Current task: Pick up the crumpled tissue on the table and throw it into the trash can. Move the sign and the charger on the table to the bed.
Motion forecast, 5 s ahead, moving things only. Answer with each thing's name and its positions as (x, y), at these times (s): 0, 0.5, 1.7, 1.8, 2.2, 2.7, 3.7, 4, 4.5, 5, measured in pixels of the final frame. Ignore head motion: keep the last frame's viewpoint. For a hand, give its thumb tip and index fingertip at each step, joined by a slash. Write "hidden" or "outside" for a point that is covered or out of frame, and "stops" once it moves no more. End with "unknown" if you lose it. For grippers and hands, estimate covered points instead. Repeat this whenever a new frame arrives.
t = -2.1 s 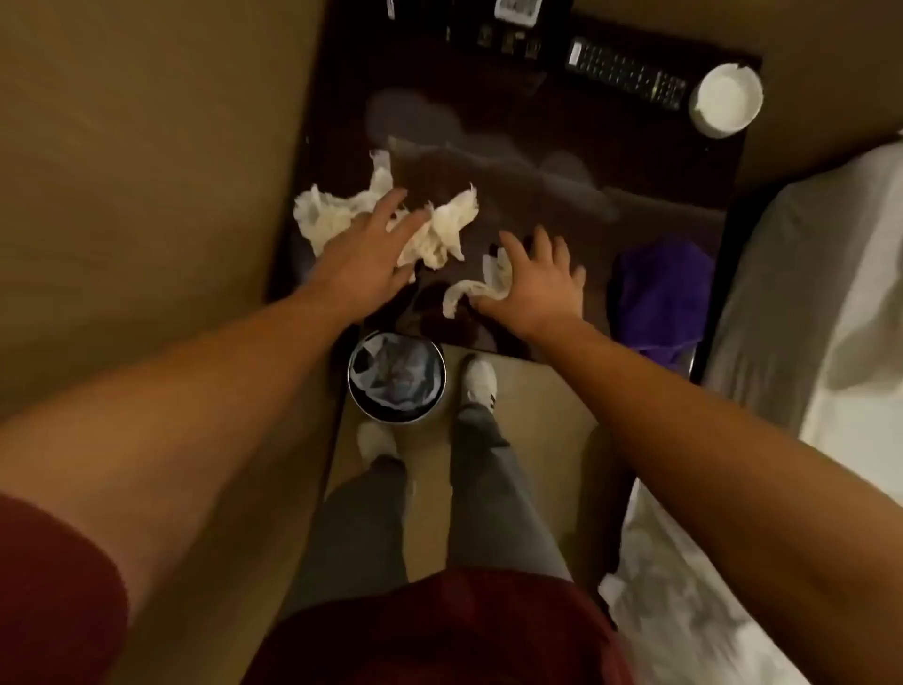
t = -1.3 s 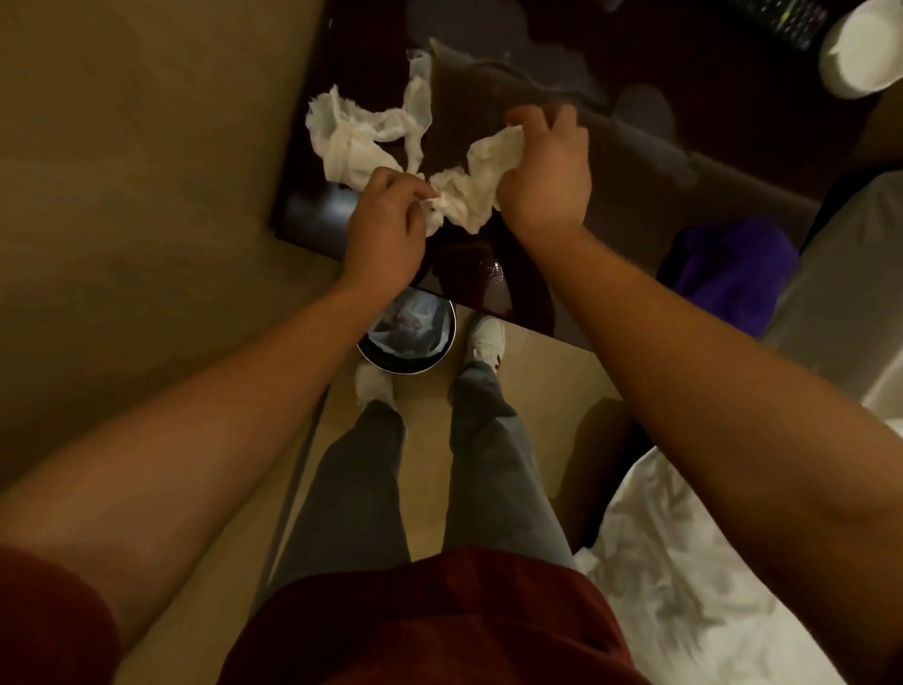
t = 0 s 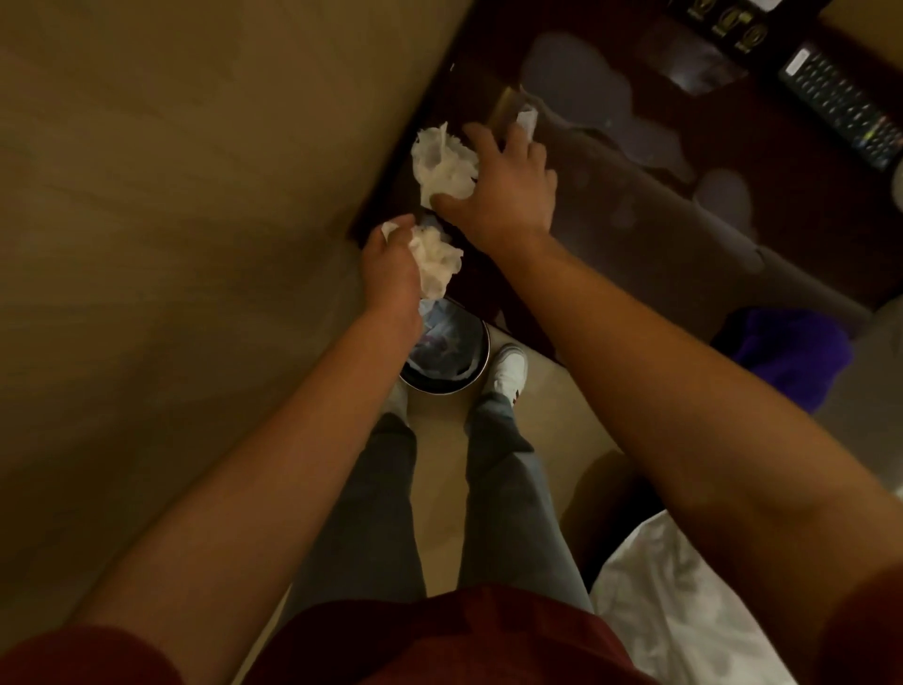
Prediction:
crumpled white tissue: (433, 260) (429, 251) (482, 257) (484, 258) (484, 266) (439, 353) (446, 337) stops
crumpled white tissue: (446, 164) (476, 183) hidden hidden hidden hidden hidden hidden hidden hidden
left hand: (410, 235)/(415, 221) (406, 224)/(423, 205) (487, 222)/(500, 215) (482, 205)/(505, 225) (472, 247)/(496, 246) (424, 342)/(422, 343) (407, 339)/(413, 336) (417, 353)/(426, 349) (512, 362)/(517, 330) (649, 334)/(645, 265)
right hand: (438, 197)/(474, 130) (515, 192)/(501, 172) (543, 228)/(523, 225) (533, 233)/(501, 241) (485, 284)/(497, 252) (426, 370)/(439, 358) (444, 367)/(446, 365) (448, 378)/(443, 371) (551, 396)/(550, 381) (657, 403)/(689, 353)

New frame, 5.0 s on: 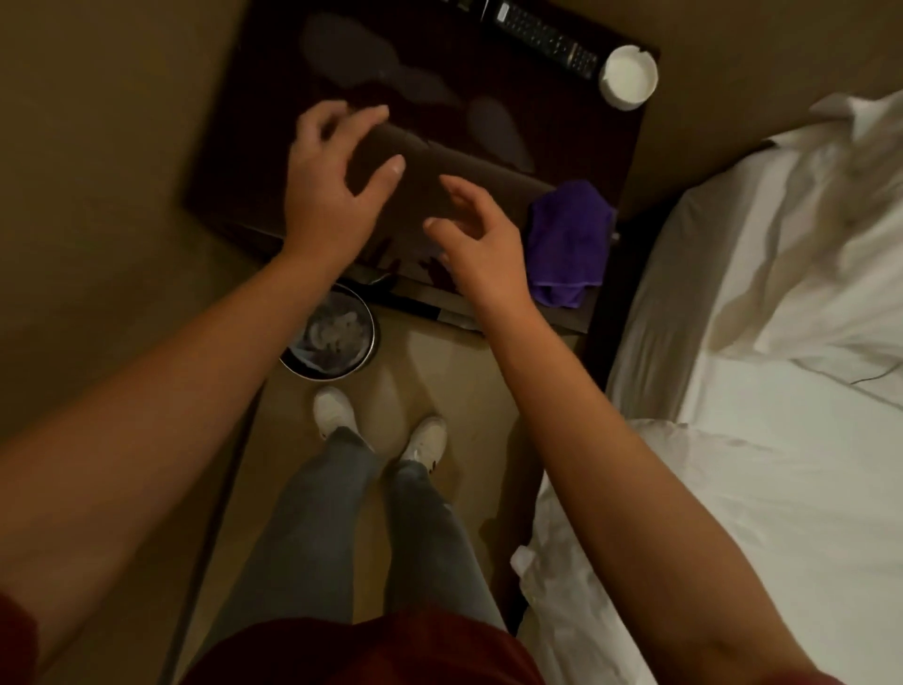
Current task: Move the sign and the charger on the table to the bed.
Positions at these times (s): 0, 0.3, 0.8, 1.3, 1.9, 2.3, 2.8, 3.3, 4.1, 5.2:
black WiFi QR code sign: hidden outside outside outside outside outside outside outside (690, 261) outside
small black charger: hidden outside outside outside outside outside outside outside (585, 231) (762, 601)
left hand: (397, 162)/(382, 115) (394, 90)/(381, 24) (374, 18)/outside outside outside outside outside outside (584, 225)/(602, 202) (785, 624)/(788, 612)
right hand: (425, 220)/(439, 178) (426, 131)/(468, 73) (426, 33)/outside outside outside outside outside (507, 5)/(501, 11) (709, 309)/(699, 304) outside

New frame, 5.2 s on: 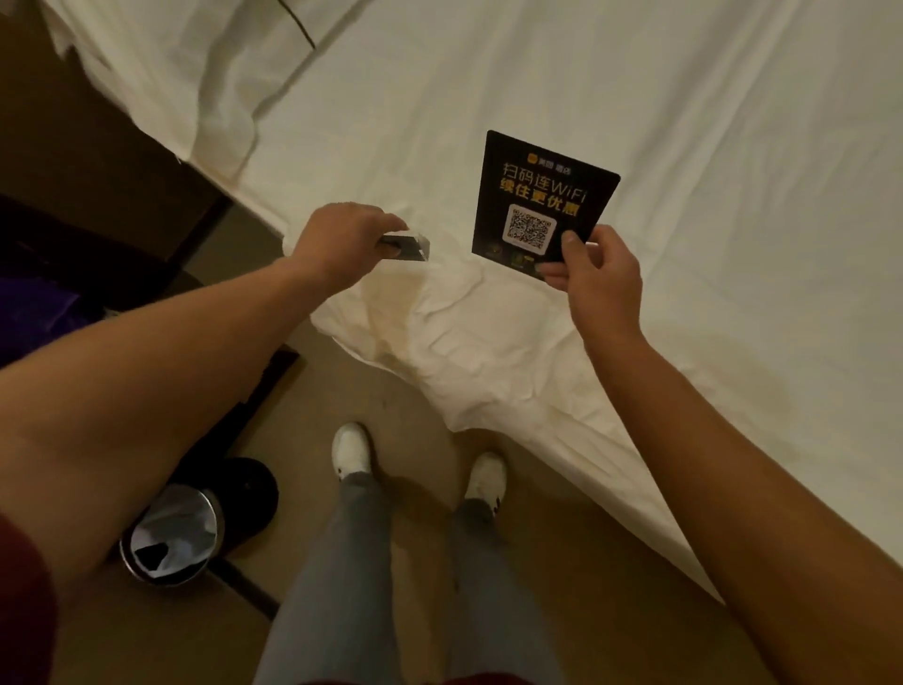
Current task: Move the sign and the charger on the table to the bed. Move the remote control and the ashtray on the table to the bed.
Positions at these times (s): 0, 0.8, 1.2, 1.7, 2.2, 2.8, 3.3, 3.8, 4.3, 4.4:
black WiFi QR code sign: (538, 209) (501, 283) (489, 280) (490, 280) (497, 272) stops
small black charger: (404, 247) (424, 268) (427, 273) (420, 269) stops
left hand: (398, 244)/(405, 230) (420, 262)/(432, 251) (416, 270)/(440, 250) (407, 276)/(430, 235) (372, 239)/(374, 189) (37, 212)/(27, 182) outside outside outside outside
right hand: (574, 233)/(566, 236) (524, 306)/(516, 303) (507, 314)/(512, 300) (502, 306)/(540, 287) (434, 254)/(479, 212) (84, 282)/(91, 206) outside outside outside outside

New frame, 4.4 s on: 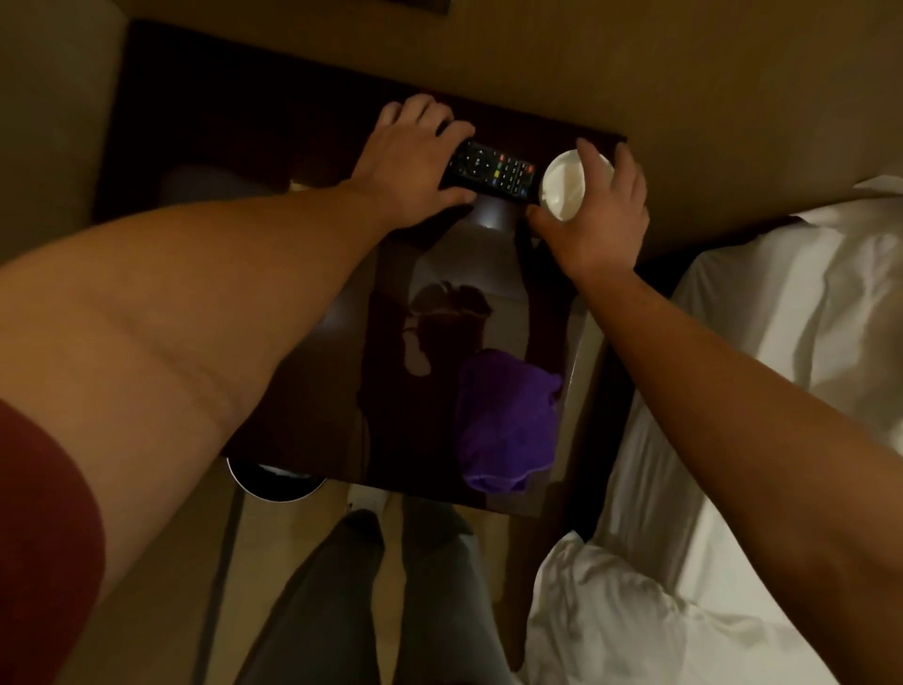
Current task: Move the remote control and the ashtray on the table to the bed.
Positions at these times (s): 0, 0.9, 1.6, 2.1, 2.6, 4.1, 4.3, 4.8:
black remote control: (473, 162) (474, 198) (443, 319) (571, 590) outside outside outside outside
round white ashtray: (571, 184) (577, 217) (561, 359) (660, 662) outside outside outside outside
left hand: (470, 194)/(463, 125) (481, 224)/(476, 166) (446, 362)/(453, 275) (562, 640)/(586, 559) outside outside outside outside
right hand: (532, 209)/(586, 143) (541, 244)/(586, 177) (509, 376)/(579, 312) (608, 651)/(701, 633) outside outside outside outside

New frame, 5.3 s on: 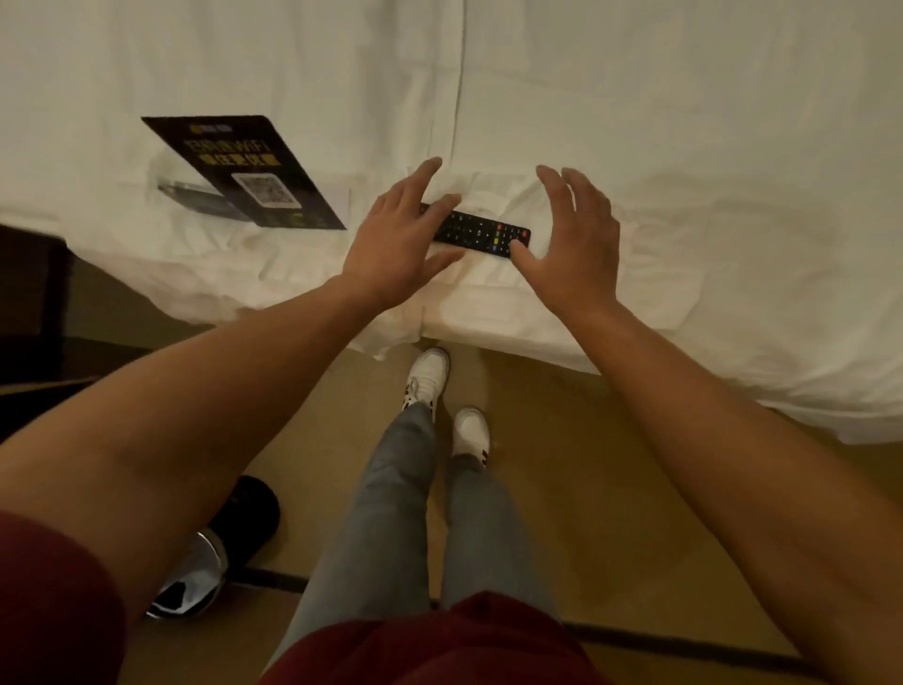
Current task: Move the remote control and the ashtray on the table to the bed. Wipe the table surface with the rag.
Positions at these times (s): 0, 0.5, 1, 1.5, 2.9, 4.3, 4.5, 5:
left hand: (459, 252)/(451, 198) (261, 336)/(230, 290) outside outside outside outside stops
right hand: (515, 240)/(546, 171) (310, 315)/(307, 234) (26, 421)/outside outside outside outside outside outside

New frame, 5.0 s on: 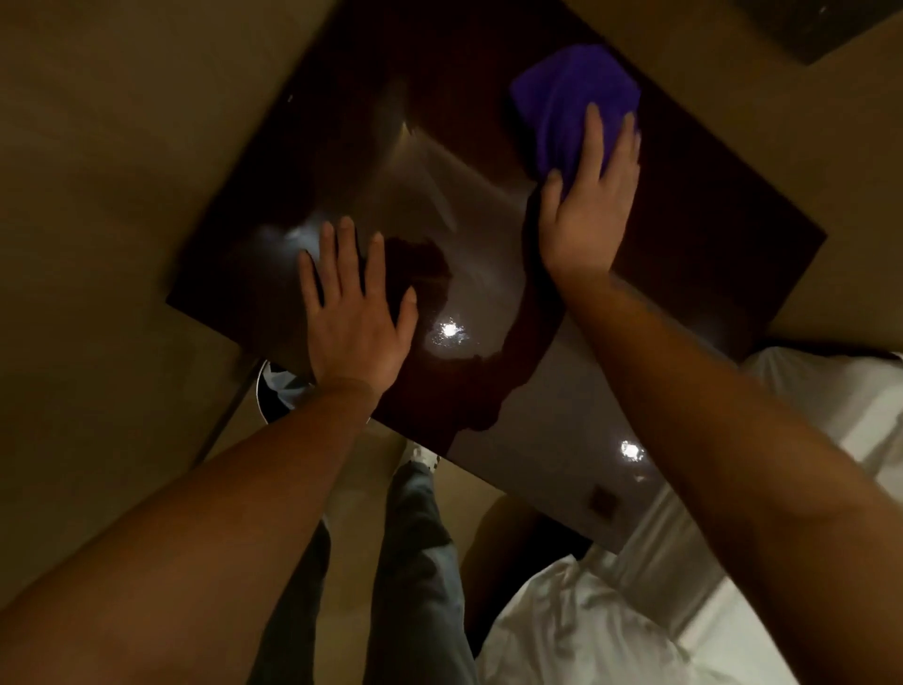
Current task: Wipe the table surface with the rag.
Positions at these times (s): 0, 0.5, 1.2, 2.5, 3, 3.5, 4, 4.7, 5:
purple rag: (576, 105) outside (438, 221) (378, 364) (557, 431) (705, 335) (743, 169) (760, 234) (658, 337)
left hand: (407, 285)/(366, 232) (410, 288)/(371, 237) (383, 292)/(352, 234) (285, 289)/(253, 247) (456, 342)/(442, 284) (518, 342)/(501, 285) stops
right hand: (559, 170)/(602, 112) (418, 56)/outside (446, 280)/(460, 220) (385, 419)/(384, 366) (548, 475)/(579, 437) (675, 379)/(721, 348) (698, 220)/(751, 177) (741, 289)/(778, 243) (641, 392)/(672, 353)

